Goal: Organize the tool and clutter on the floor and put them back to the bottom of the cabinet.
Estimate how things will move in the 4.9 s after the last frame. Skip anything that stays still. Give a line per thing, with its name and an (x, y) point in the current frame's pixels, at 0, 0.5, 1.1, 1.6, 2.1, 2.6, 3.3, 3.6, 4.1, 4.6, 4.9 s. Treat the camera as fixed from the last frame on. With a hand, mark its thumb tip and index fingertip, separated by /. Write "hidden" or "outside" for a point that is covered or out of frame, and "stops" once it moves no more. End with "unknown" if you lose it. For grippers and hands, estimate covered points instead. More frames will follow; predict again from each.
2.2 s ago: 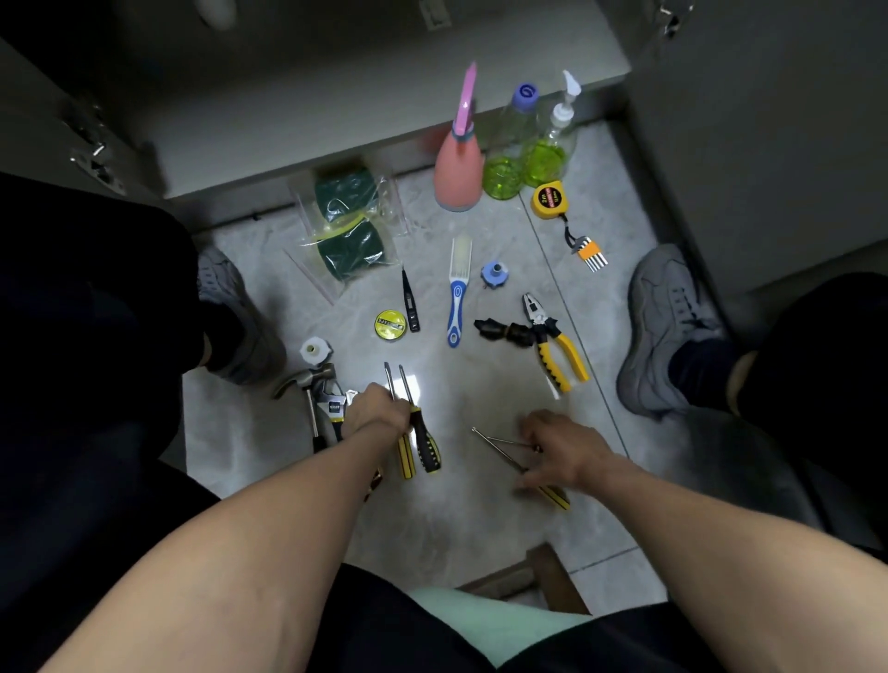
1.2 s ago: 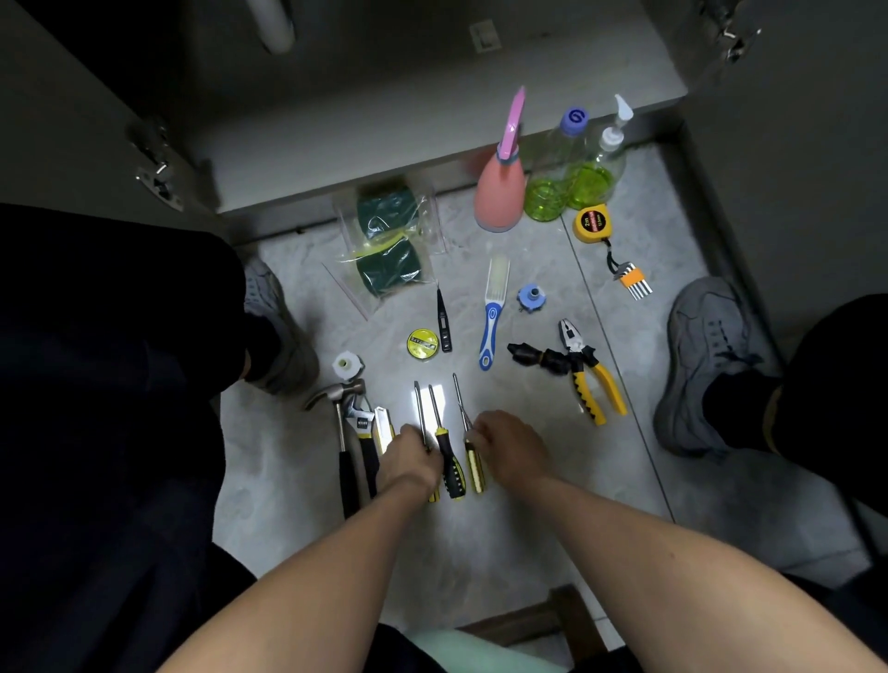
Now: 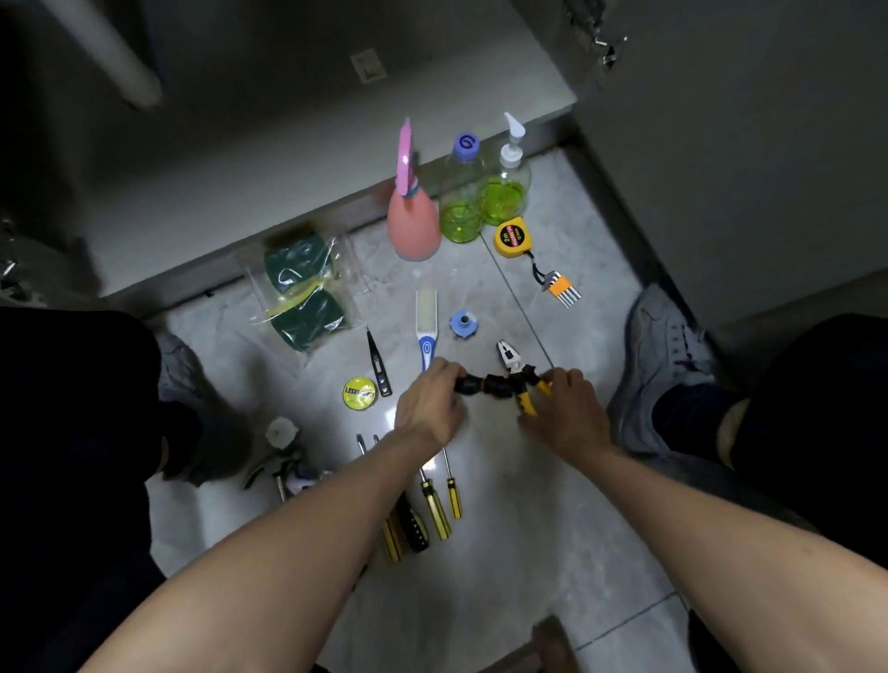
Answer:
yellow-handled pliers: (522, 377) (524, 412) (470, 440) (470, 447) (476, 453) stops
black plastic fitting: (486, 384) (486, 375) (336, 419) (339, 438) (315, 427) (434, 375) (551, 355) (529, 352) stops
black voltage tester pen: (377, 365) (377, 365) (377, 365) (377, 365) (373, 360) (526, 403) (516, 443) stops
blue round plastic fitting: (463, 325) (463, 325) (463, 325) (463, 325) (463, 325) (463, 325) (463, 325) (463, 325) (460, 324) (482, 319) (498, 315)
blue-and-white brush: (427, 333) (427, 333) (427, 333) (427, 333) (427, 333) (427, 333) (427, 333) (427, 333) (427, 333) (428, 345) (437, 316)
left hand: (453, 399)/(465, 382) (479, 389)/(469, 385) (350, 434)/(330, 428) (352, 442)/(333, 444) (331, 446)/(324, 443) (432, 385)/(421, 385) (525, 359)/(534, 346) (455, 353)/(452, 355) (367, 408)/(349, 380) (435, 351)/(412, 342) (429, 339)/(425, 318)
right hand: (521, 419)/(546, 387) (507, 435)/(534, 427) (467, 479)/(491, 453) (459, 441)/(481, 441) (379, 363)/(395, 360) (531, 414)/(535, 422) (532, 455)/(540, 471) (522, 444)/(536, 460) (466, 332)/(466, 319) (483, 329)/(490, 313) (499, 327)/(507, 306)

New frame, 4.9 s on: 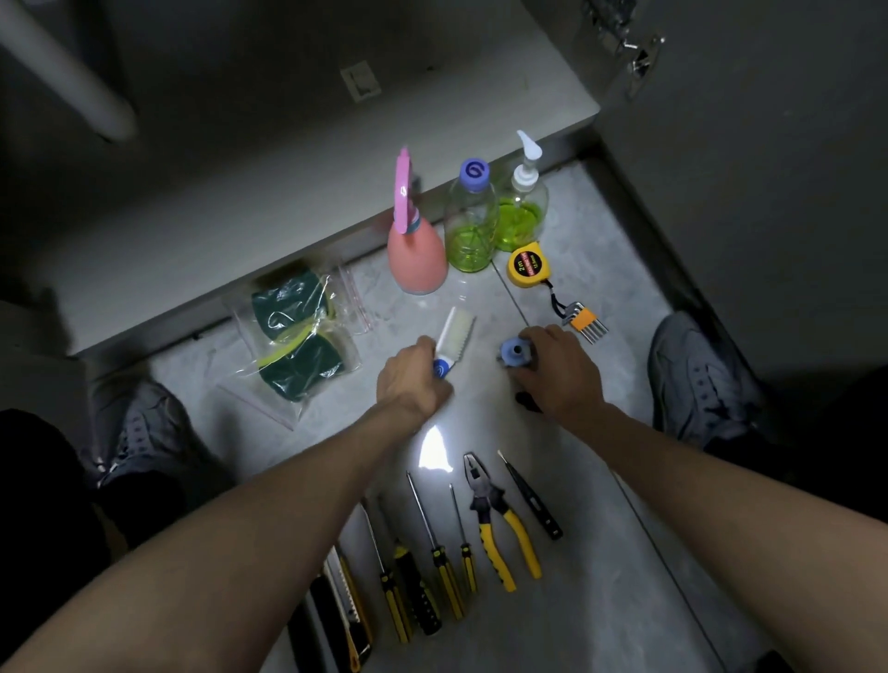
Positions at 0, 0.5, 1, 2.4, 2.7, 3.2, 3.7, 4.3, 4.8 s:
black plastic fitting: (527, 401) (527, 401) (527, 401) (498, 409) (394, 386) (406, 380) stops
black voltage tester pen: (531, 497) (522, 485) (438, 385) (539, 524) (539, 524) (539, 524) (539, 520) (548, 534) (548, 534)
yellow roll of tape: (356, 448) (356, 448) (356, 448) (373, 443) (371, 452) (411, 451) (507, 431) stops
blue round plastic fitting: (515, 352) (513, 353) (513, 353) (513, 353) (513, 353) (513, 353) (513, 353) (510, 353) (381, 427)
white round plastic fitting: (275, 493) (275, 493) (275, 493) (275, 493) (275, 493) (275, 493) (275, 493) (290, 480) (303, 469)
blue-and-white brush: (447, 354) (422, 336) (412, 342) stops
left hand: (439, 383)/(433, 358) (404, 356)/(410, 331) (316, 478)/(315, 464) (384, 459)/(370, 422) (378, 472)/(365, 431) (432, 457)/(414, 429) (504, 449)/(515, 407) (330, 497)/(313, 471) (309, 487)/(306, 450)
right hand: (516, 368)/(525, 343) (532, 506)/(546, 503) (460, 391)/(457, 392) (518, 416)/(508, 403) (420, 379)/(409, 374) (536, 453)/(545, 465) (556, 553)/(563, 552) (500, 369)/(508, 336) (385, 444)/(380, 420)

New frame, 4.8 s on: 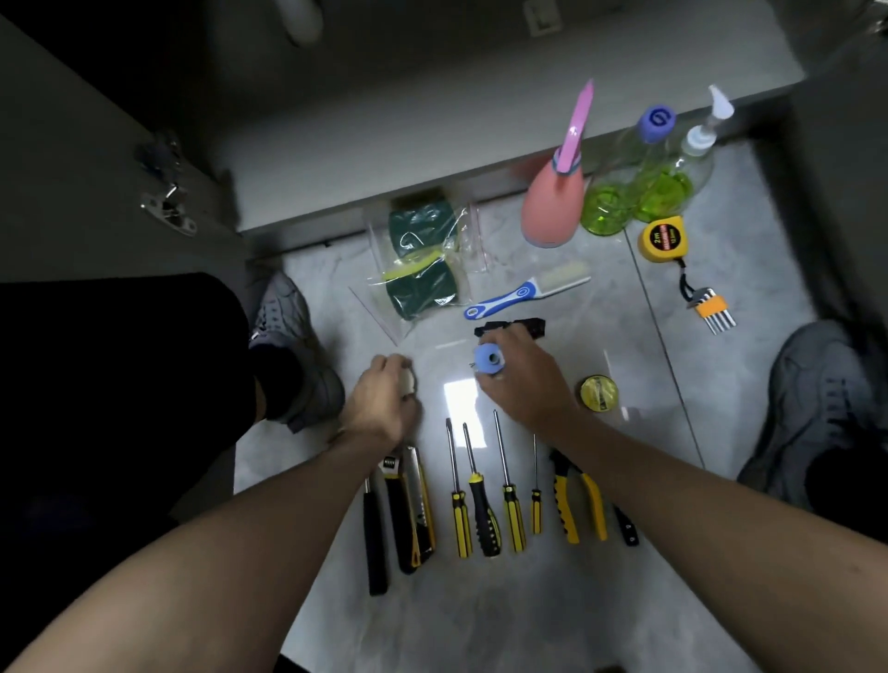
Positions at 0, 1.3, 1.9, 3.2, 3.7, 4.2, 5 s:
blue round plastic fitting: (488, 359) (470, 361) stops
white round plastic fitting: (407, 380) (429, 362) stops
hex key set in orange holder: (710, 308) (713, 319) (679, 471) (684, 497) (685, 496) (682, 494) (701, 530)
yellow tape measure: (663, 239) (663, 239) (663, 239) (675, 278) (672, 358) (667, 417) (664, 415)
left hand: (408, 397)/(410, 365) (600, 385)/(603, 353) (615, 407)/(619, 372) (665, 309)/(676, 297) (687, 387)/(673, 337) (683, 413)/(658, 392) (572, 249)/(568, 253)
right hand: (487, 377)/(487, 354) (703, 330)/(715, 311) (677, 474)/(661, 467) (661, 500)/(677, 496) (660, 499)/(679, 497) (659, 495)/(672, 490) (743, 187)/(731, 205)

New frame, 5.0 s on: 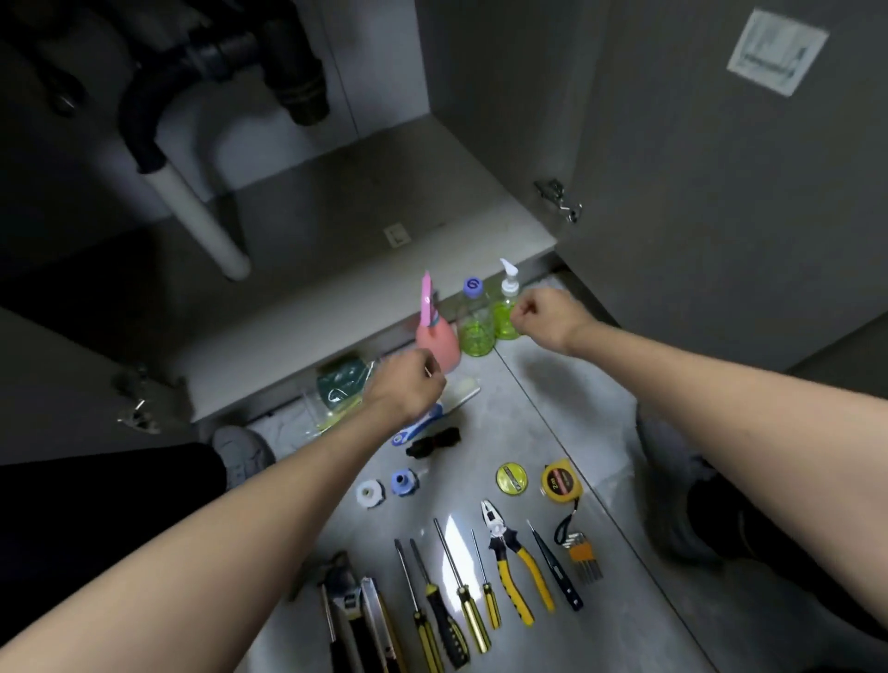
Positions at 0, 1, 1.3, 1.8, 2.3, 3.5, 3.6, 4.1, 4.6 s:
pink spray bottle: (434, 332) (439, 332) (430, 336) (421, 338) (434, 308) (422, 199) (426, 197) (439, 183) (470, 157)
pump bottle of green soap: (506, 311) (506, 311) (506, 311) (506, 307) (504, 302) (475, 220) (478, 222) (481, 219) (495, 209)
clear bottle with blue cap: (475, 321) (472, 325) (482, 333) (487, 345) stops
left hand: (435, 377)/(435, 380) (434, 300)/(430, 301) (428, 301)/(425, 295) (411, 296)/(406, 295) (431, 263)/(422, 260) (420, 169)/(419, 159) (425, 165)/(426, 154) (454, 205)/(434, 177) (481, 179)/(462, 152)
right hand: (520, 318)/(521, 329) (466, 301)/(470, 287) (477, 305)/(485, 295) (505, 263)/(519, 256) (506, 265)/(512, 281) (456, 210)/(473, 174) (462, 232)/(475, 181) (463, 235)/(491, 188) (476, 227)/(509, 188)

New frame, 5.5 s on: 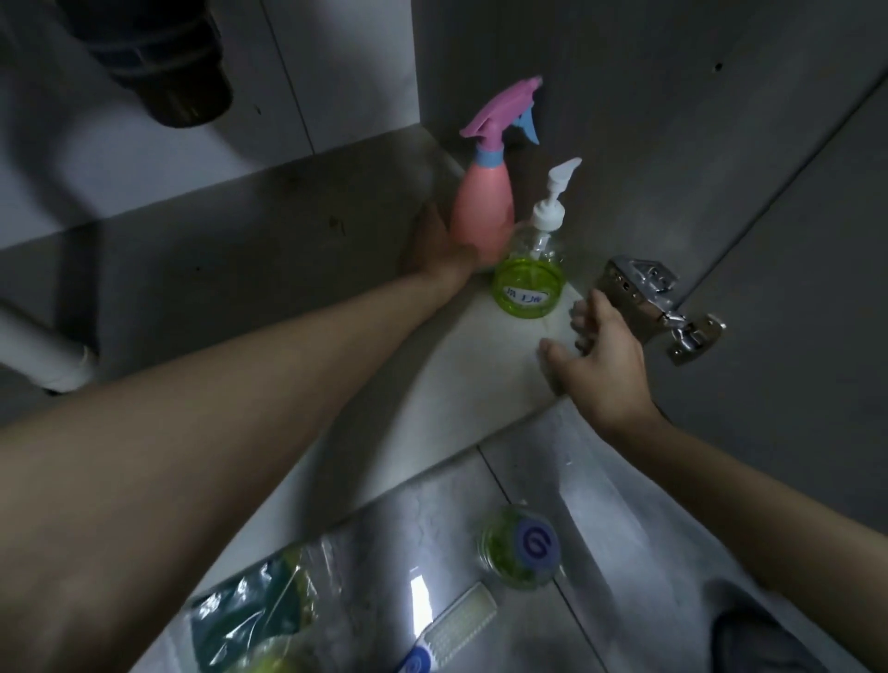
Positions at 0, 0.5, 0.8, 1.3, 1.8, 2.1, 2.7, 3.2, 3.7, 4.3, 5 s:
clear bottle with blue cap: (519, 547) (512, 558) (514, 509) (576, 300) (583, 293) stops
bagged green-and-yellow sponge: outside outside outside outside outside outside outside outside (297, 386) (440, 275) (425, 292)
bagged green-and-yellow sponge: (250, 611) (250, 611) (250, 611) (250, 611) (250, 611) (250, 611) (232, 645) (296, 588) (480, 340) (490, 338) (494, 341)
left hand: (480, 254)/(429, 207) (360, 478)/(388, 441) (309, 624)/(331, 592) outside/(257, 614) outside outside outside outside (267, 380)/(251, 381) (456, 300)/(411, 296) (285, 652)/(300, 627)
right hand: (542, 343)/(578, 296) (520, 642)/(496, 543) (498, 557)/(512, 472) (550, 310)/(613, 280) (535, 421)/(558, 416) (361, 655)/(366, 631) (259, 658)/(234, 610) (315, 612)/(319, 614) (453, 424)/(472, 355) (486, 417)/(501, 349) (433, 601)/(416, 564)

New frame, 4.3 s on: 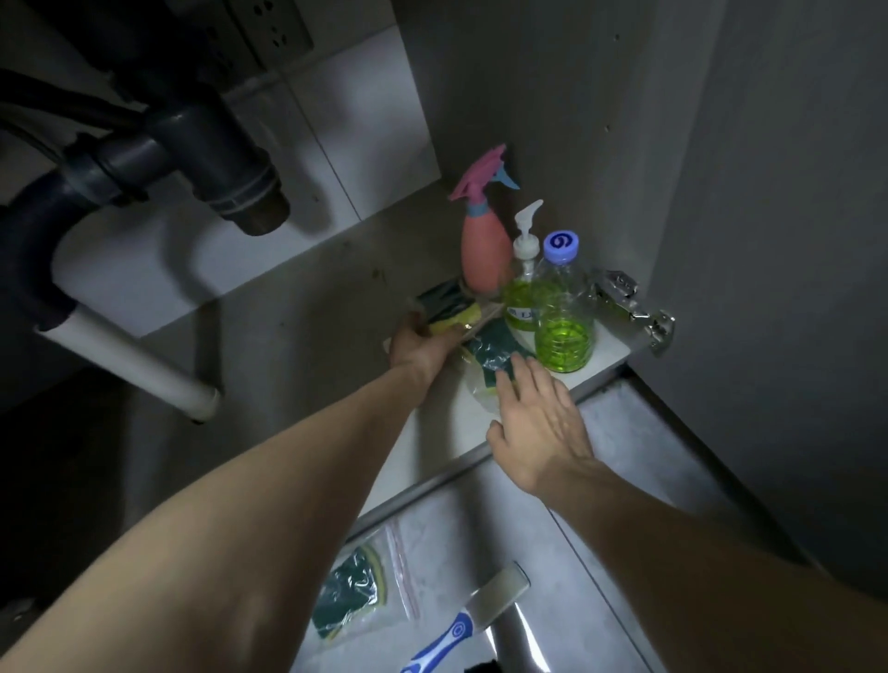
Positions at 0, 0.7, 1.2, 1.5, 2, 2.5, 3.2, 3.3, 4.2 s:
white round plastic fitting: outside outside outside outside outside outside (343, 666) (336, 637) outside
bagged green-and-yellow sponge: (447, 307) (435, 321) stops
bagged green-and-yellow sponge: (347, 591) (348, 587) (378, 585) (392, 558) (376, 442) (372, 442) (464, 317) (459, 320) (471, 331)
left hand: (465, 325)/(434, 325) (354, 607)/(365, 591) (383, 626)/(352, 599) (415, 617)/(373, 549) (363, 477)/(363, 483) (344, 671)/outside outside/(345, 645) (342, 658)/(342, 618) outside
right hand: (491, 416)/(502, 360) (465, 572)/(453, 545) (448, 589)/(464, 600) (406, 528)/(423, 535) (406, 414)/(416, 388) (382, 483)/(390, 418) (466, 347)/(490, 327) (460, 353)/(481, 324) outside

